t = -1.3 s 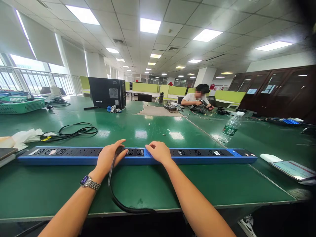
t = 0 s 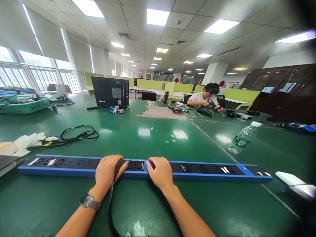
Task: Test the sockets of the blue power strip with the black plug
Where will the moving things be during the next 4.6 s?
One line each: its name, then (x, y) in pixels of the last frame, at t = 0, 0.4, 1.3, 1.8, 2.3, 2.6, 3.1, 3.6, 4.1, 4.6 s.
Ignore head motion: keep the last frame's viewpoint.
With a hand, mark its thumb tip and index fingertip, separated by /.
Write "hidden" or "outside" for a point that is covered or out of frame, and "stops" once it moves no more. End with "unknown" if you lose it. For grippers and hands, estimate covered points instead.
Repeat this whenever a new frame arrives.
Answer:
black plug with thick cord: (119, 164) (120, 165) (120, 165) (131, 162) (149, 163) (149, 164) (146, 164) (147, 165) (148, 165) (150, 166)
left hand: (128, 162)/(124, 162) (128, 163)/(123, 163) (128, 163)/(123, 161) (138, 159)/(137, 158) (155, 164)/(152, 163) (155, 165)/(153, 164) (148, 167)/(148, 160) (148, 168)/(149, 162) (149, 169)/(151, 161) (150, 170)/(154, 160)
right hand: (149, 162)/(148, 163) (188, 162)/(186, 164) (191, 163)/(187, 164) stops

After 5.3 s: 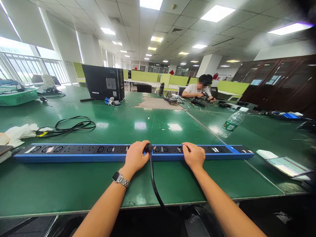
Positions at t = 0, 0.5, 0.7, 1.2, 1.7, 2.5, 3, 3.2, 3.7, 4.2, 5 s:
black plug with thick cord: (148, 147) (148, 147) (149, 148) (148, 147) (155, 151) (178, 147) (178, 149) (179, 148) (180, 148) (178, 148) (158, 152)
left hand: (148, 151)/(150, 145) (148, 151)/(150, 145) (148, 150)/(150, 144) (148, 150)/(149, 144) (153, 153)/(154, 144) (150, 149)/(151, 146) (149, 149)/(151, 148) (149, 149)/(151, 148) (149, 149)/(151, 148) (149, 149)/(151, 150) (160, 157)/(157, 146)
right hand: (185, 145)/(182, 145) (185, 145)/(182, 145) (185, 145)/(182, 145) (177, 147)/(175, 145) (152, 155)/(155, 146) (182, 143)/(178, 144) (174, 145)/(172, 146) (175, 143)/(173, 145) (177, 143)/(175, 145) (171, 146)/(176, 146) (159, 155)/(161, 149)

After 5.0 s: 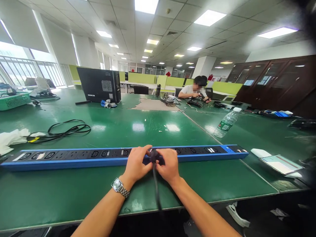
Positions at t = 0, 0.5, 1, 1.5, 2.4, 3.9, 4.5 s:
black plug with thick cord: (154, 155) (110, 148) (113, 156) (113, 153) (138, 149) (144, 156) (145, 152)
left hand: (155, 160)/(153, 149) (117, 146)/(113, 143) (118, 154)/(117, 148) (115, 157)/(115, 147) (140, 150)/(140, 146) (141, 157)/(144, 147) (140, 154)/(144, 147)
right hand: (155, 158)/(157, 152) (158, 154)/(158, 154) (158, 155)/(157, 158) (158, 155)/(157, 159) (160, 153)/(159, 158) (148, 166)/(142, 151) (144, 152)/(145, 148)

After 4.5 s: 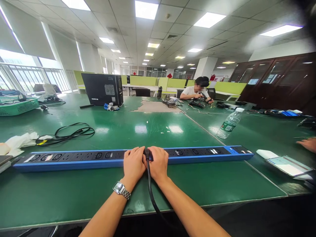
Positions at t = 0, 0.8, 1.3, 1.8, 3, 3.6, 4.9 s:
black plug with thick cord: (147, 153) (179, 150) (176, 151) (175, 150) (174, 153) (174, 153) (113, 152)
left hand: (142, 155)/(146, 148) (150, 159)/(145, 147) (150, 160)/(146, 148) (150, 160)/(146, 149) (149, 160)/(147, 149) (149, 160)/(147, 150) (116, 154)/(117, 149)
right hand: (146, 153)/(147, 150) (177, 148)/(178, 145) (174, 149)/(175, 146) (172, 150)/(173, 146) (169, 153)/(174, 149) (170, 153)/(174, 152) (160, 160)/(159, 160)

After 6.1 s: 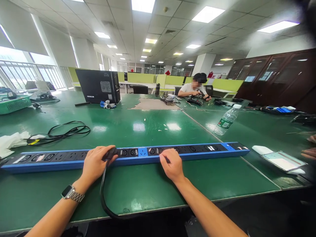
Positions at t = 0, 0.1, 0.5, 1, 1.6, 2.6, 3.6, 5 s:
black plug with thick cord: (112, 153) (112, 152) (127, 147) (141, 149) (143, 152) (158, 164) (173, 149) (159, 154)
left hand: (116, 154)/(115, 147) (116, 154)/(114, 148) (131, 148)/(130, 144) (145, 151)/(143, 148) (142, 154)/(144, 147) (158, 168)/(159, 155) (146, 155)/(147, 153) (153, 164)/(153, 152)
right hand: (162, 154)/(161, 159) (162, 154)/(161, 160) (162, 154)/(161, 160) (162, 154)/(161, 159) (161, 154)/(161, 160) (154, 168)/(153, 158) (169, 148)/(170, 144) (159, 158)/(160, 151)

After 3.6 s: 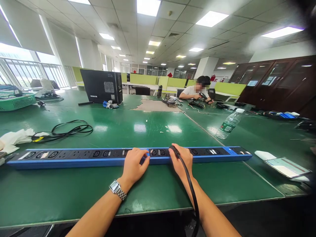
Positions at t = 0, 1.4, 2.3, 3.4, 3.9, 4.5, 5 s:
black plug with thick cord: (175, 151) (161, 155) (106, 148) (110, 148) (110, 148) (112, 151) (114, 153)
left hand: (148, 156)/(149, 154) (155, 165)/(155, 154) (110, 149)/(109, 143) (114, 150)/(112, 144) (114, 150)/(113, 145) (116, 152)/(116, 146) (116, 154)/(118, 148)
right hand: (171, 150)/(171, 145) (161, 159)/(162, 152) (159, 160)/(159, 163) (162, 159)/(163, 167) (163, 158)/(165, 168) stops

